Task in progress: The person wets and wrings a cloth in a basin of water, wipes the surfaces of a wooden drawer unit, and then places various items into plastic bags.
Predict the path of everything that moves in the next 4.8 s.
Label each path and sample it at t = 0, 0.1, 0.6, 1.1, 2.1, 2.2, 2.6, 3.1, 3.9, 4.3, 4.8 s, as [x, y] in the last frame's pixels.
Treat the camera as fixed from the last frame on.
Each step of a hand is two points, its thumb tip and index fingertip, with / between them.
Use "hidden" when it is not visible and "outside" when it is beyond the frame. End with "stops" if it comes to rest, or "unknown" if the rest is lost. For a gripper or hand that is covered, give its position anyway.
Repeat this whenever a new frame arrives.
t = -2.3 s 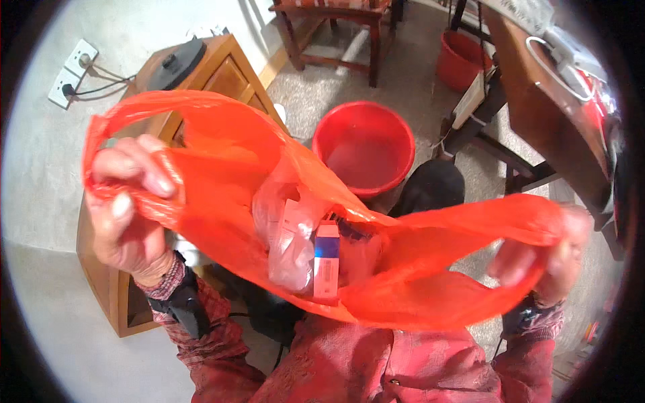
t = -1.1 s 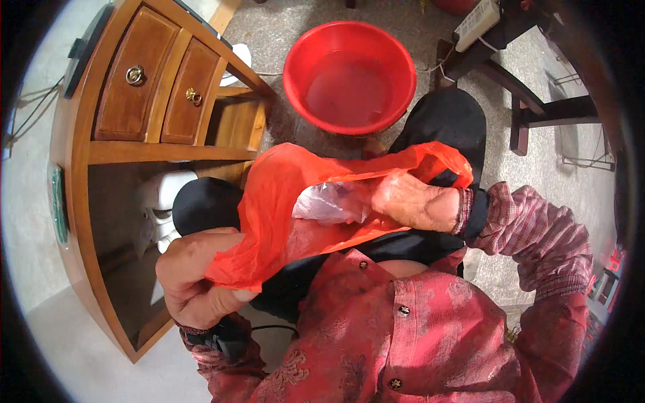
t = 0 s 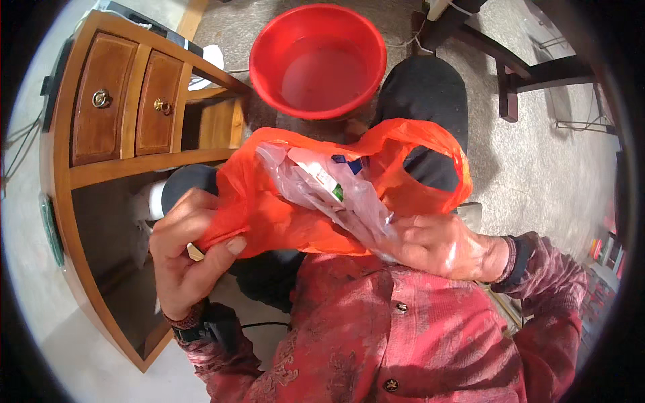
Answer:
red plastic bag: [322, 196] [323, 192] [305, 195] [290, 175] [293, 164] [294, 163] [291, 162] [294, 159] [293, 143] stops
clear plastic bag: [328, 196] [331, 194] [329, 178] [422, 119] [441, 125] [442, 125] [439, 120] [383, 126] [344, 212] [342, 192] [320, 196]
white and green medicine box: [319, 175] [321, 174] [315, 160] hidden hidden hidden hidden [355, 143] [322, 191] [317, 157] [322, 185]
left hand: [244, 248]/[229, 224] [247, 237]/[232, 216] [229, 195]/[220, 184] [249, 229]/[249, 204] [254, 228]/[254, 199] [254, 227]/[254, 198] [247, 213]/[249, 182] [256, 170]/[249, 136] [324, 136]/[298, 99] [233, 188]/[235, 159] [275, 202]/[267, 171]
right hand: [411, 256]/[389, 242] [411, 254]/[394, 239] [437, 244]/[423, 227] [598, 198]/[593, 154] [610, 213]/[603, 172] [611, 210]/[604, 170] [607, 206]/[602, 166] [505, 179]/[505, 146] [418, 312]/[394, 311] [453, 286]/[455, 258] [361, 249]/[351, 227]

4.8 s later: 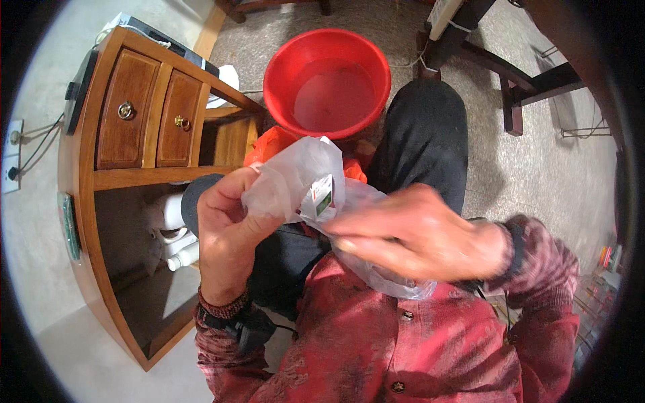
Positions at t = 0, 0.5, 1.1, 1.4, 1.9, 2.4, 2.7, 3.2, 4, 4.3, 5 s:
clear plastic bag: [317, 207] [324, 210] [324, 215] [314, 216] [311, 227] [296, 218] [300, 215] [298, 214] [317, 188] [312, 190] [311, 180]
white and green medicine box: [319, 196] [327, 196] [329, 197] [332, 211] [326, 216] [333, 222] [337, 222] [357, 216] [341, 231] [328, 226] [328, 215]
white pill bottle with green label: hidden hidden hidden hidden hidden [354, 221] [358, 222] [380, 215] [362, 230] [341, 225] [346, 210]
left hand: [280, 210]/[274, 185] [281, 217]/[301, 205] [275, 255]/[300, 193] [257, 247]/[274, 185] [221, 280]/[230, 213] [250, 252]/[257, 192] [263, 266]/[266, 209] [265, 264]/[258, 196] [332, 252]/[335, 203] [316, 246]/[309, 202] [324, 228]/[321, 191]
right hand: [353, 252]/[344, 233] [355, 213]/[335, 196] [337, 217]/[346, 205] [365, 223]/[366, 217] [370, 226]/[368, 220] [387, 251]/[371, 235] [391, 254]/[374, 235] [417, 253]/[404, 231] [401, 264]/[385, 249] [391, 250]/[387, 229] [376, 232]/[378, 222]

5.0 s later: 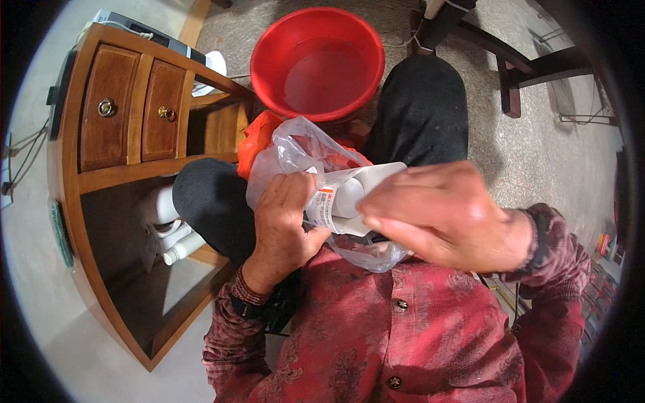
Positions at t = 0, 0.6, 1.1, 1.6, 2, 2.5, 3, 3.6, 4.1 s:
clear plastic bag: [307, 166] [311, 167] [307, 165] [306, 164] [303, 163] [298, 158] [297, 155] [305, 153] [309, 158]
white and green medicine box: [328, 204] [338, 195] [321, 198] [322, 193] [320, 192] [318, 190] [320, 187] [334, 193] [339, 194]
white pill bottle with green label: [347, 198] [368, 181] [367, 174] [379, 169] [377, 171] [370, 195] [370, 182] [354, 183] [340, 189]
left hand: [324, 218]/[319, 179] [334, 215]/[328, 175] [321, 213]/[313, 172] [320, 207]/[312, 164] [322, 203]/[308, 164] [321, 202]/[304, 161] [325, 201]/[300, 161] [322, 208]/[308, 171] [329, 205]/[311, 170]
right hand: [384, 225]/[386, 214] [365, 200]/[369, 181] [400, 179]/[398, 161] [420, 171]/[415, 155] [419, 182]/[415, 157] [416, 228]/[415, 174] [412, 218]/[415, 164] [382, 239]/[374, 202] [401, 227]/[386, 158]

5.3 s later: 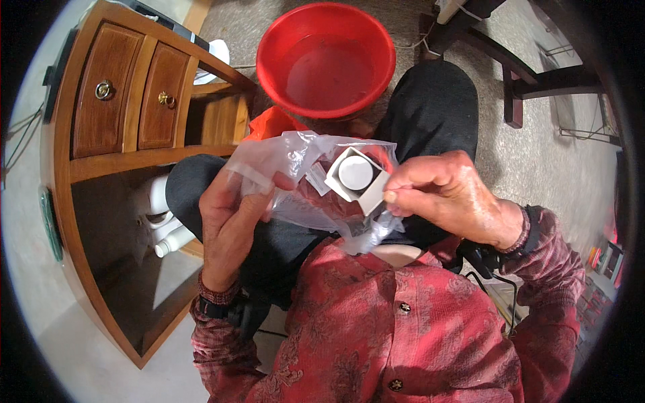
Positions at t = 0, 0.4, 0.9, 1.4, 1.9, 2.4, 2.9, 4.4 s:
red plastic bag: [277, 126] [277, 126] [277, 126] [300, 163] [302, 162] [294, 159] [305, 164] [273, 160]
clear plastic bag: [312, 183] [290, 175] [275, 172] [250, 169] [239, 195] [216, 241] [216, 221] [237, 134]
white and green medicine box: [356, 176] [305, 185] [275, 166] [265, 164] [256, 188] [233, 208] [228, 210] [266, 138]
white pill bottle with green label: [355, 172] [299, 184] hidden hidden hidden hidden hidden hidden
blue and white medicine box: hidden hidden hidden hidden [296, 160] [281, 165] [302, 172] [269, 196]
left hand: [269, 185]/[271, 152] [250, 172]/[260, 145] [243, 185]/[251, 167] [176, 163]/[189, 152] [136, 212]/[142, 207] [88, 260]/[83, 258] [93, 243]/[91, 230] [109, 157]/[135, 92]
right hand: [395, 199]/[393, 199] [348, 209]/[339, 194] [329, 228]/[310, 194] [374, 221]/[352, 194] [383, 208]/[378, 195] [379, 204]/[379, 195] [380, 207]/[381, 199] [402, 124]/[389, 108]

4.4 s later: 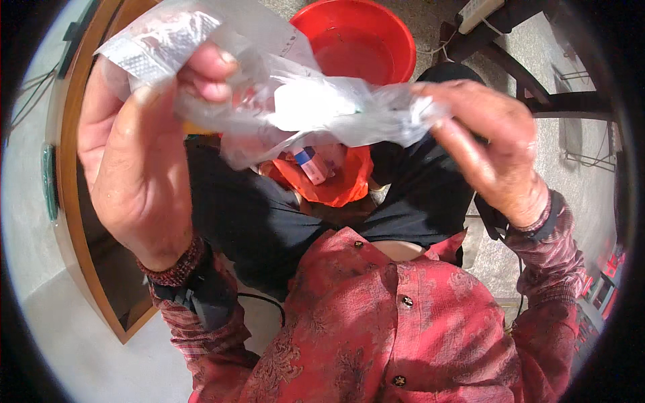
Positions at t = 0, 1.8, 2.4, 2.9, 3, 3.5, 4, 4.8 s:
clear plastic bag: [282, 96] [488, 118] [477, 116] [467, 106] [460, 110] [460, 108] [460, 100] [467, 105]
white and green medicine box: [314, 105] [457, 98] [455, 96] [416, 83] [407, 88] [404, 88] [414, 82] [414, 90]
blue and white medicine box: [310, 165] [317, 169] [318, 179] [313, 158] [313, 153] [319, 163] [233, 126] [205, 132]
left hand: [130, 95]/[176, 30] [319, 147]/[314, 146] [313, 158]/[308, 154] [312, 147]/[306, 146] [299, 158]/[298, 151] [298, 190]/[297, 183] [217, 167]/[202, 159] [144, 142]/[153, 141]
right hand: [437, 118]/[426, 101] [570, 212]/[583, 199] [555, 208]/[567, 192] [547, 186]/[557, 167] [545, 174]/[553, 154] [560, 173]/[561, 151] [571, 171]/[571, 149] [581, 164]/[580, 139]

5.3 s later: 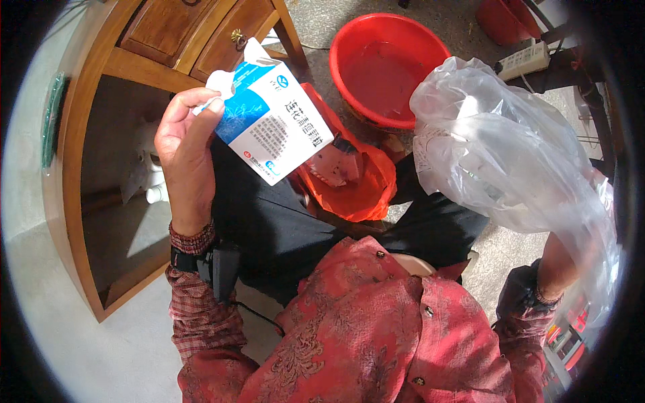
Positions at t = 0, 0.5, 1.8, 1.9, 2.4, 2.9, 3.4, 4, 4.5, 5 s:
red plastic bag: [345, 171] [345, 171] [345, 171] [345, 171] [318, 173] [318, 174] [328, 161] [336, 175] [333, 181] [379, 178]
clear plastic bag: [504, 151] [505, 156] [500, 155] [500, 153] [468, 136] [363, 167] [340, 190] [331, 172] [325, 183] hidden
white and green medicine box: [467, 121] [467, 126] [462, 128] [462, 127] [398, 102] [347, 191] hidden hidden hidden hidden
blue and white medicine box: [270, 121] [341, 150] [317, 163] [317, 163] [313, 158] [308, 153] [304, 148] [301, 145] hidden hidden
left hand: [215, 103]/[216, 95] [325, 151]/[321, 142] [293, 116]/[278, 99] [293, 120]/[278, 104] [305, 125]/[294, 111] [291, 112]/[284, 106] [299, 119]/[293, 107] [295, 115]/[283, 105] [290, 144]/[283, 137] [367, 199]/[371, 130]
right hand: [584, 233]/[589, 211] [592, 231]/[591, 202] [566, 213]/[580, 206] [566, 213]/[580, 205] [569, 210]/[578, 195] [416, 178]/[407, 173] [373, 199]/[361, 193] [390, 249]/[377, 215] [399, 218]/[377, 193] [412, 167]/[414, 138]

